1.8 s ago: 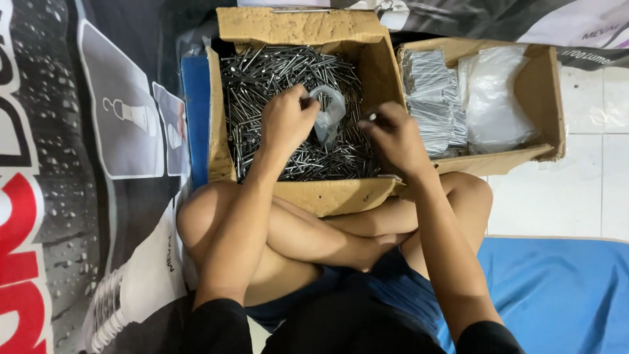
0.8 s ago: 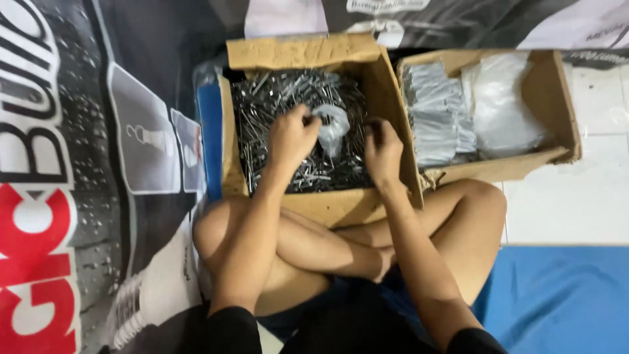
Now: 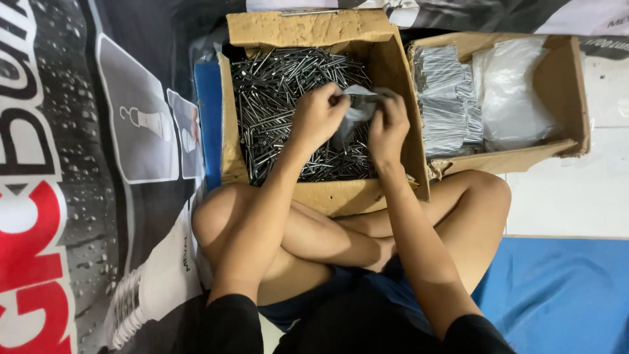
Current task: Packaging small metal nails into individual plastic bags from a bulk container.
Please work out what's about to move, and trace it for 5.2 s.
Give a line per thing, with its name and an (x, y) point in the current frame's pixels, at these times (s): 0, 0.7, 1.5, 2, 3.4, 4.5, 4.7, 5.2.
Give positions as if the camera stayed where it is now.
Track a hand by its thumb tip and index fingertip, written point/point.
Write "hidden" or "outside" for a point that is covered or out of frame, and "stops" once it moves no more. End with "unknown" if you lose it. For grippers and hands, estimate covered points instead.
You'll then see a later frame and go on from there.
clear plastic bag with nails: (356, 113) (361, 109) (349, 112) (348, 114) (353, 112) (347, 110) (350, 115) (339, 118)
left hand: (351, 101)/(348, 103) (358, 93)/(361, 97) (338, 106)/(336, 106) (333, 104)/(330, 113) (347, 105)/(342, 104) (339, 110)/(333, 110) (339, 112)/(335, 112) (320, 127)/(315, 132)
right hand: (381, 109)/(368, 101) (349, 151)/(354, 146) (388, 124)/(389, 120) (581, 74)/(584, 77) (360, 139)/(361, 137) (400, 79)/(401, 74) (359, 125)/(376, 119) (359, 150)/(357, 134)

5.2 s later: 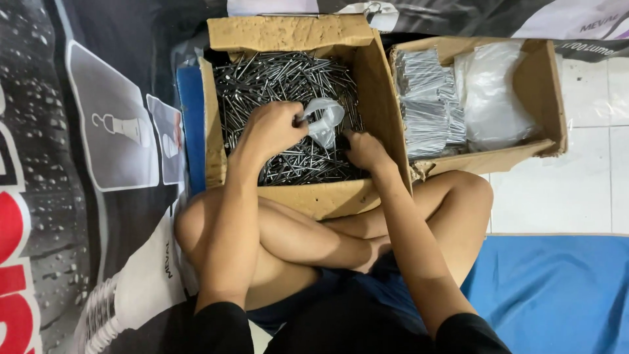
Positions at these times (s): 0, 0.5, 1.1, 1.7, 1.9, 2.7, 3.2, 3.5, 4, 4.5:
clear plastic bag with nails: (323, 121) (323, 117) (327, 118) (327, 118) (327, 118) (327, 119) (322, 124) (322, 117) (332, 109) (340, 117)
left hand: (304, 130)/(300, 135) (309, 124)/(301, 126) (315, 123)/(308, 123) (316, 122)/(308, 122) (315, 122)/(309, 123) (310, 116)/(308, 118) (316, 118)/(308, 117) (313, 118)/(308, 117) (314, 106)/(311, 103) (318, 107)/(319, 95)
right hand: (346, 152)/(344, 136) (353, 148)/(355, 144) (361, 109)/(364, 106) (344, 136)/(351, 117) (354, 119)/(353, 110) (551, 122)/(606, 145) (362, 113)/(365, 106) (322, 120)/(339, 112) (352, 98)/(352, 99) (363, 99)/(374, 84)

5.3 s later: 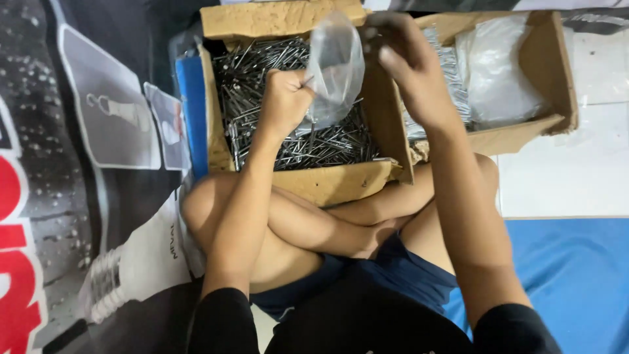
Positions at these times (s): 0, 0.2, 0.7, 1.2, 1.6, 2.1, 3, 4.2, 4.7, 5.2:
clear plastic bag with nails: (334, 71) (314, 64) (289, 58) (302, 66) (306, 68) (315, 78) (320, 87) (310, 130) (312, 129) (309, 138)
left hand: (319, 84)/(320, 93) (308, 72)/(302, 98) (284, 54)/(288, 72) (301, 71)/(299, 88) (311, 79)/(313, 93) (320, 84)/(323, 91) (322, 86)/(316, 101) (310, 116)/(310, 122) (310, 115)/(302, 116) (301, 111)/(291, 107)
right hand: (373, 50)/(374, 34) (349, 113)/(351, 120) (317, 140)/(326, 138) (326, 112)/(324, 109) (335, 114)/(332, 98) (342, 108)/(343, 96) (327, 110)/(329, 122) (305, 154)/(315, 96) (312, 154)/(320, 131) (312, 155)/(319, 132)

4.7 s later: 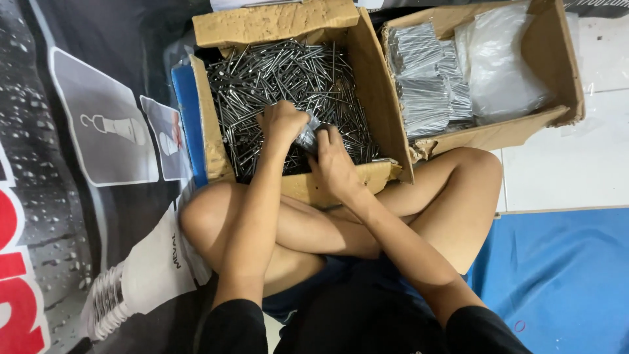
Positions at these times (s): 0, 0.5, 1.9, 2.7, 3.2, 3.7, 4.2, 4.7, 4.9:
clear plastic bag with nails: (310, 135) (307, 144) (409, 67) (424, 103) stops
empty clear plastic bag: (502, 64) (502, 64) (502, 64) (502, 64) (509, 65) (431, 72) (323, 81) (282, 90) (288, 92)
left hand: (306, 121)/(299, 122) (297, 118)/(287, 114) (441, 25)/(422, 30) (464, 49)/(471, 45) (366, 137)/(375, 133) (350, 106)/(351, 94) (266, 93)/(267, 85) (245, 85)/(247, 73) (235, 91)/(236, 68)
right hand: (310, 160)/(317, 137) (310, 161)/(316, 137) (439, 42)/(438, 54) (475, 39)/(487, 38) (490, 62)/(486, 60) (421, 85)/(411, 78) (389, 59)/(414, 44) (359, 90)/(369, 83) (344, 100)/(334, 101)

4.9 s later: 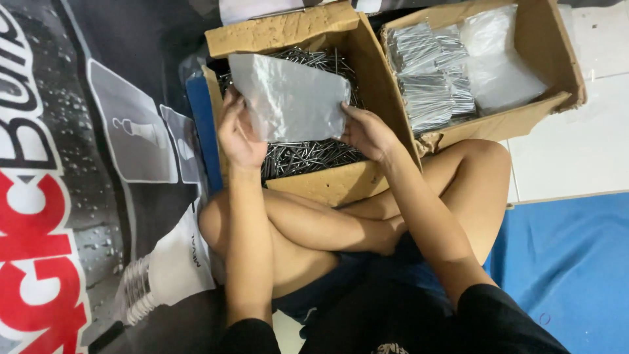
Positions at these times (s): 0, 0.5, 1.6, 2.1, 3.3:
empty clear plastic bag: (292, 99) (318, 86) (332, 99) (333, 98) (338, 99)
left hand: (241, 102)/(241, 81) (280, 100)/(272, 88) (336, 123)/(334, 110) (341, 121)/(339, 115) (342, 122)/(342, 124)
right hand: (346, 104)/(337, 106) (364, 97)/(368, 103) (350, 120)/(353, 112) (344, 122)/(351, 118) (346, 125)/(349, 117)

